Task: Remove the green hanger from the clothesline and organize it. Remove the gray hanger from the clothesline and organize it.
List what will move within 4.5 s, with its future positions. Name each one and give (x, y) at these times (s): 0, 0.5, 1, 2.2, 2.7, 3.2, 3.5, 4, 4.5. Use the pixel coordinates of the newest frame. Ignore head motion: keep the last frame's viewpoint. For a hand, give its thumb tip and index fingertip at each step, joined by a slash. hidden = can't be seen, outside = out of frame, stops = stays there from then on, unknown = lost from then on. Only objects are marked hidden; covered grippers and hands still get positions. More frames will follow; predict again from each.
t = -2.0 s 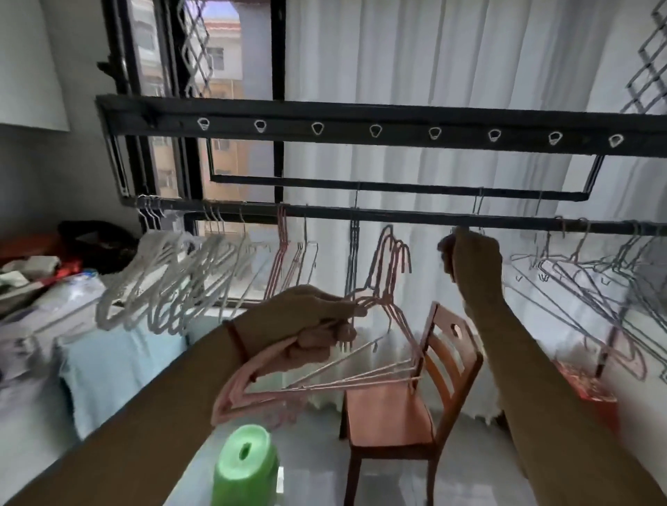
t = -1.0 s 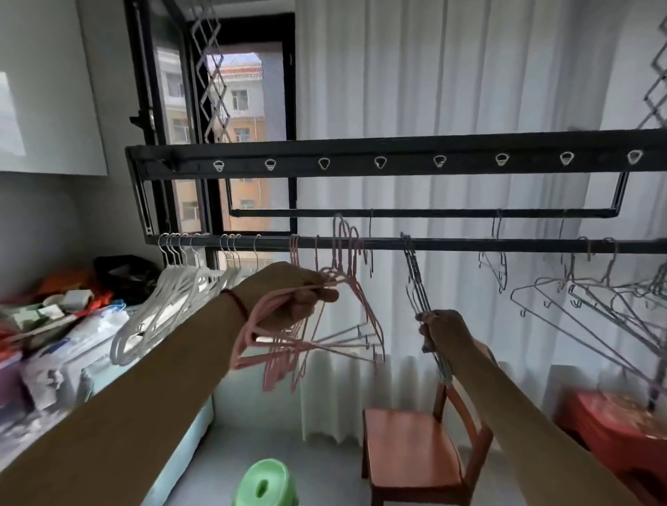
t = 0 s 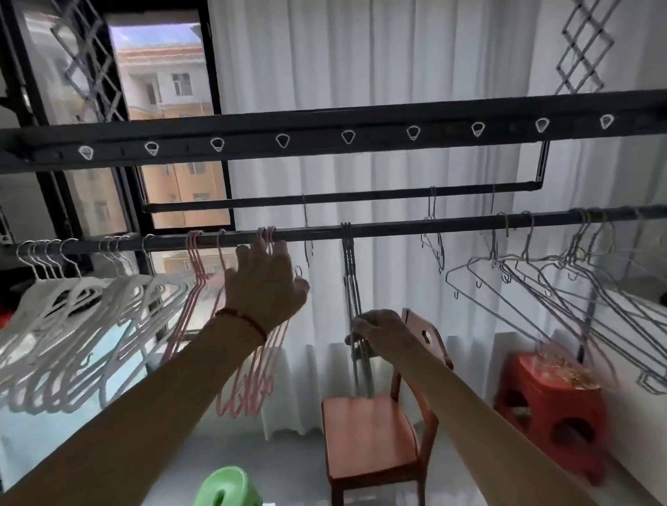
bunch of pink hangers: (257, 349) (264, 321) stops
pink hanger: (505, 297) (505, 297) (495, 288) (389, 456) outside outside outside (269, 397) (247, 313)
pink hanger: (552, 308) (552, 308) (540, 292) outside outside outside outside (267, 412) (245, 317)
left hand: (300, 283)/(279, 257) (491, 293)/(482, 290) (503, 275)/(504, 285) (376, 471)/(380, 489) outside (321, 501)/outside outside/(276, 473) (233, 440)/(255, 418) (135, 405)/(154, 386)
right hand: (354, 320)/(351, 332) (527, 298)/(566, 292) (538, 274)/(524, 279) outside outside outside outside (279, 341)/(275, 352) (279, 283)/(262, 287)

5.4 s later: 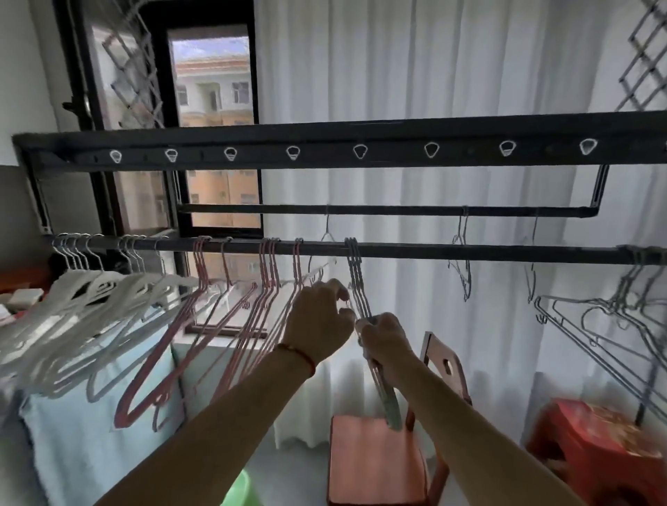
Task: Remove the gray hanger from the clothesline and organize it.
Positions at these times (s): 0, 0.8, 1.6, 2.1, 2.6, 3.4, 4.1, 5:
bunch of green hangers: (370, 334) (422, 353) (356, 385) (342, 333) (351, 361) (409, 341) (409, 341) (271, 336)
bunch of green hangers: (615, 334) (615, 334) (615, 334) (615, 334) (615, 334) (623, 373) (472, 356) (284, 334)
left hand: (345, 309)/(346, 296) (368, 348)/(358, 329) (382, 329)/(365, 353) (356, 299)/(350, 315) (374, 296)/(357, 304) (663, 352)/(645, 372) (492, 341)/(486, 333) (268, 329)/(260, 310)
right hand: (362, 324)/(358, 337) (418, 349)/(428, 358) (397, 311)/(407, 296) (382, 326)/(379, 309) (447, 348)/(439, 335) (643, 379)/(647, 359) (494, 362)/(486, 346) (271, 343)/(281, 336)

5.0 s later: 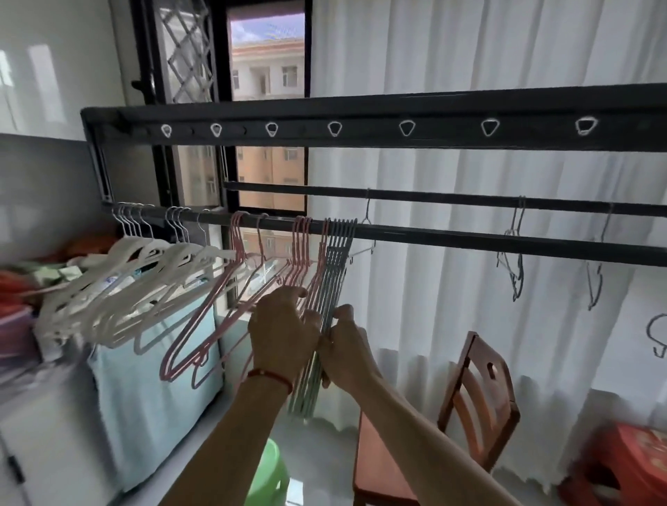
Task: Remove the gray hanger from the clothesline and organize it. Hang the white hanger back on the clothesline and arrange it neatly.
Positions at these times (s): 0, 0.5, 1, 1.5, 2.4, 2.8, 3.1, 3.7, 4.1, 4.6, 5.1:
bunch of green hangers: (318, 318) (301, 259) (326, 292) stops
bunch of green hangers: (329, 318) (311, 259) (339, 291) stops
gray wire hanger: (363, 243) (363, 243) (363, 243) (363, 243) (379, 238) (374, 238) (397, 221) (424, 230) (414, 277) (467, 339) (474, 373)
left hand: (315, 311)/(307, 291) (302, 289)/(299, 267) (341, 255)/(346, 223) (372, 254)/(378, 222) (349, 251)/(357, 222) (348, 250)/(353, 221) (355, 250)/(356, 221) (349, 253)/(357, 223) (358, 255)/(360, 221) (433, 354)/(424, 324) (439, 361)/(442, 382)
right hand: (317, 326)/(327, 320) (279, 326)/(283, 311) (382, 276)/(379, 276) (425, 248)/(456, 247) (385, 233)/(380, 252) (399, 233)/(391, 245) (402, 236)/(397, 240) (423, 219)/(417, 233) (423, 260)/(420, 278) (530, 320)/(509, 358) (611, 347)/(569, 373)

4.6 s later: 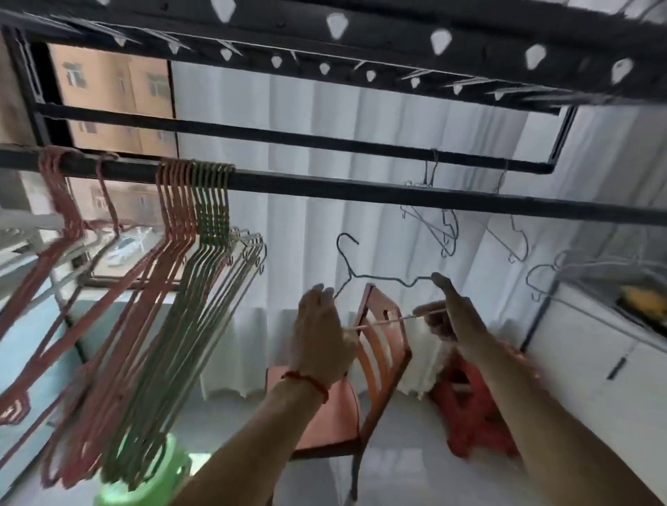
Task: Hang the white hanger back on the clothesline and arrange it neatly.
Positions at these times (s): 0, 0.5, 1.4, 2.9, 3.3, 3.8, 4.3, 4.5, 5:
gray wire hanger: (375, 297) (411, 338) (297, 316) (288, 301) stops
gray wire hanger: (430, 224) (430, 224) (430, 224) (431, 201) (435, 222) (437, 203) (426, 187) (419, 192) (384, 295)
gray wire hanger: (440, 226) (440, 226) (440, 226) (433, 202) (440, 222) (458, 200) (457, 224) (458, 231) (451, 330)
left hand: (346, 324)/(334, 291) (355, 336)/(359, 360) (306, 272)/(302, 278) (432, 231)/(429, 234) (433, 210)/(434, 239) (425, 201)/(431, 222) (422, 199)/(430, 206) (419, 200)/(421, 204) (355, 310)/(362, 317)
right hand: (437, 274)/(416, 313) (502, 292)/(467, 320) (446, 268)/(435, 270) (424, 222)/(416, 225) (432, 214)/(424, 229) (464, 201)/(450, 218) (467, 241)/(450, 250) (470, 250)/(452, 259) (469, 341)/(470, 357)

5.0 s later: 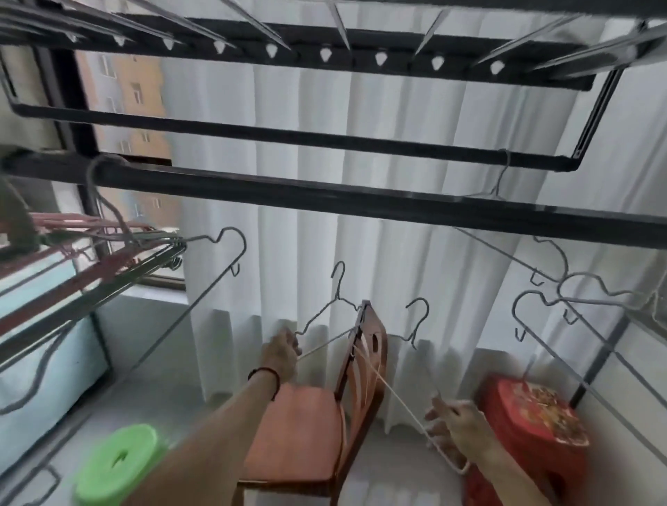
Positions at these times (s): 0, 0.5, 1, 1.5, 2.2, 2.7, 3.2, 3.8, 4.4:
gray wire hanger: (331, 323) outside outside outside (316, 416) (289, 323) (157, 367) (206, 324) (206, 324)
gray wire hanger: (410, 381) outside outside outside (329, 435) (299, 331) (163, 374) (213, 328) (213, 328)
left hand: (292, 338)/(296, 348) (172, 497)/outside outside outside (137, 473)/(120, 393) (297, 360)/(315, 369) (126, 386)/(123, 419) (379, 459)/(391, 384) (461, 301)/(466, 306)
right hand: (431, 399)/(431, 422) outside outside outside outside (282, 411)/(280, 453) (76, 476)/(75, 481) (445, 365)/(436, 342) (549, 254)/(538, 285)

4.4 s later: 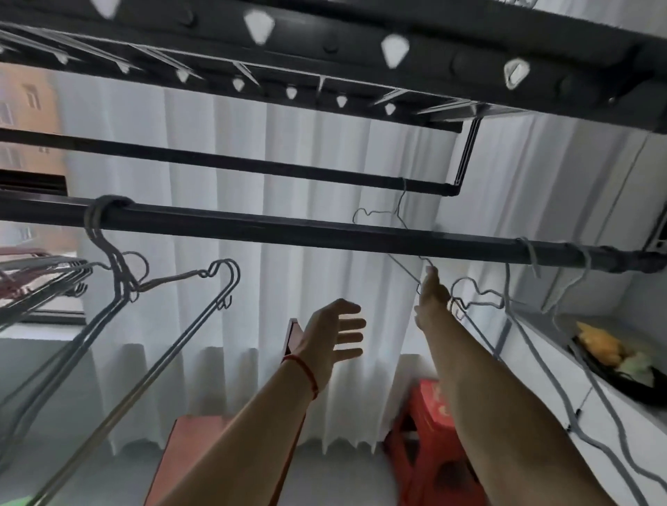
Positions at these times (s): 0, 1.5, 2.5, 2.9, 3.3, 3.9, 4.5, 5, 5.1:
gray wire hanger: (406, 250) (384, 232) (265, 427) (143, 486) (146, 488) (192, 419) outside outside outside
pale gray wire hanger: (532, 360) (532, 360) (532, 360) (532, 360) (532, 360) (532, 360) (441, 341) (366, 457) (359, 449)
left hand: (355, 310)/(361, 314) (316, 298)/(323, 299) (296, 433)/(303, 443) (167, 451)/(186, 468) (125, 430)/(161, 436) (187, 384)/(196, 398) (354, 416)/(337, 351) (344, 466)/(336, 469) (327, 459)/outside
right hand: (431, 264)/(430, 291) (381, 248)/(384, 259) (265, 488)/outside outside outside (554, 407)/(582, 368) (516, 334)/(511, 329) (554, 430)/(552, 447) (546, 409)/(545, 423)

